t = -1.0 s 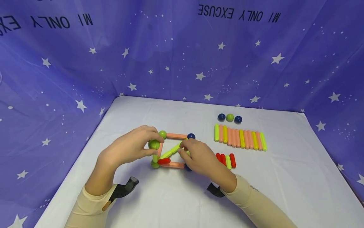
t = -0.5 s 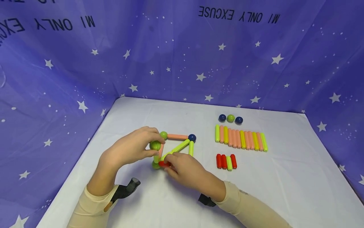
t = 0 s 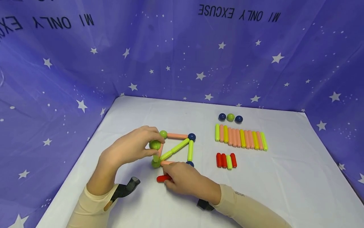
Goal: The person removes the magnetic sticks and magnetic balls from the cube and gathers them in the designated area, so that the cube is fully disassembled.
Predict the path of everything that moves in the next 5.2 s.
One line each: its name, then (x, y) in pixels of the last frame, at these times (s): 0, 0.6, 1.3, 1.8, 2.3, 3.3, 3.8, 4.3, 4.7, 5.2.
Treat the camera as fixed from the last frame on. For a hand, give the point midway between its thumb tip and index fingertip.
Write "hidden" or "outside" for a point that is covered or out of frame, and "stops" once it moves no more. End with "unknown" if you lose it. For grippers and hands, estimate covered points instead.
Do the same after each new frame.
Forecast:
short red magnetic stick: (163, 179) (196, 167) (241, 154) (239, 157) (237, 160) stops
green magnetic ball: (155, 144) (155, 144) (157, 145) (156, 145) (155, 145) (152, 145) (156, 141) (196, 127) (236, 116) (248, 120)
left hand: (160, 152) (160, 152) (160, 151) (160, 151) (160, 151) (154, 157) (156, 159) (155, 159) (155, 160) (156, 162)
right hand: (166, 181) (197, 169) (242, 158) (234, 156) (229, 161) (167, 150) (151, 142) (193, 125) (233, 115) (248, 119)

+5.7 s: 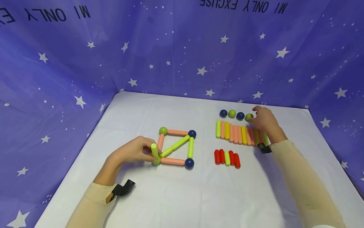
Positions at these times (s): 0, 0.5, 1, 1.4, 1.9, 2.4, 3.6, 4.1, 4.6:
long lime magnetic stick: (155, 151) (157, 154) (157, 158) (171, 159) (235, 136) (267, 132) hidden (272, 140) (272, 140)
right hand: (250, 115) (181, 144) (154, 160) (170, 154) (230, 128) (265, 124) (249, 125) (201, 149) (183, 168)

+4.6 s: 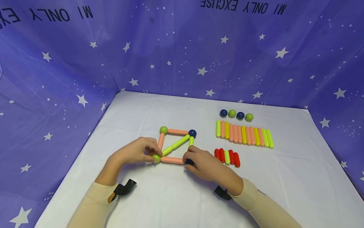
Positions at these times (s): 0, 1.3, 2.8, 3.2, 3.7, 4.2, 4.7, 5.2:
dark blue magnetic ball: (189, 162) (252, 116) hidden (261, 119) stops
long lime magnetic stick: (191, 143) (191, 143) (191, 143) (191, 143) (192, 147) (193, 149) (215, 139) (269, 129)
right hand: (183, 166) (248, 116) (240, 120) (202, 136) (187, 146) (191, 150) (213, 138) (269, 128)

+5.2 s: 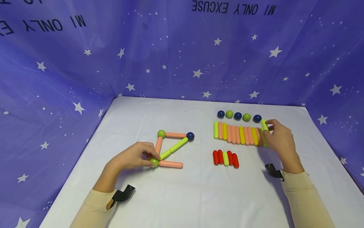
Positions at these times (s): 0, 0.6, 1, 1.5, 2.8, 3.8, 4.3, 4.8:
long lime magnetic stick: (265, 129) (271, 136) stops
long pink magnetic stick: (171, 164) (171, 164) (171, 164) (171, 164) (172, 171) (246, 127) (283, 134) (275, 135)
right hand: (266, 128) (275, 135) (273, 135) (234, 133) (173, 171) (247, 129) (284, 135) (280, 136)

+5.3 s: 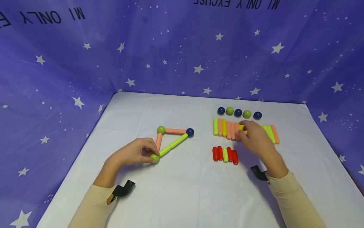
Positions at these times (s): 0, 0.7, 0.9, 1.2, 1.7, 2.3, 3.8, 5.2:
short lime magnetic stick: (165, 151) (164, 153) (165, 154) (165, 155) (167, 157) (168, 166) (240, 154) (240, 155)
right hand: (238, 130) (162, 158) (164, 157) (164, 157) (165, 160) (167, 168) (239, 152) (184, 144)

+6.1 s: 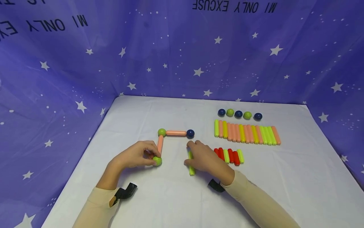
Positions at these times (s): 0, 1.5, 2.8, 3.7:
long lime magnetic stick: (191, 163) (241, 151) (281, 132) hidden
left hand: (156, 163) (156, 163) (157, 162) (159, 131)
right hand: (185, 156) (237, 148) (281, 130) (254, 122)

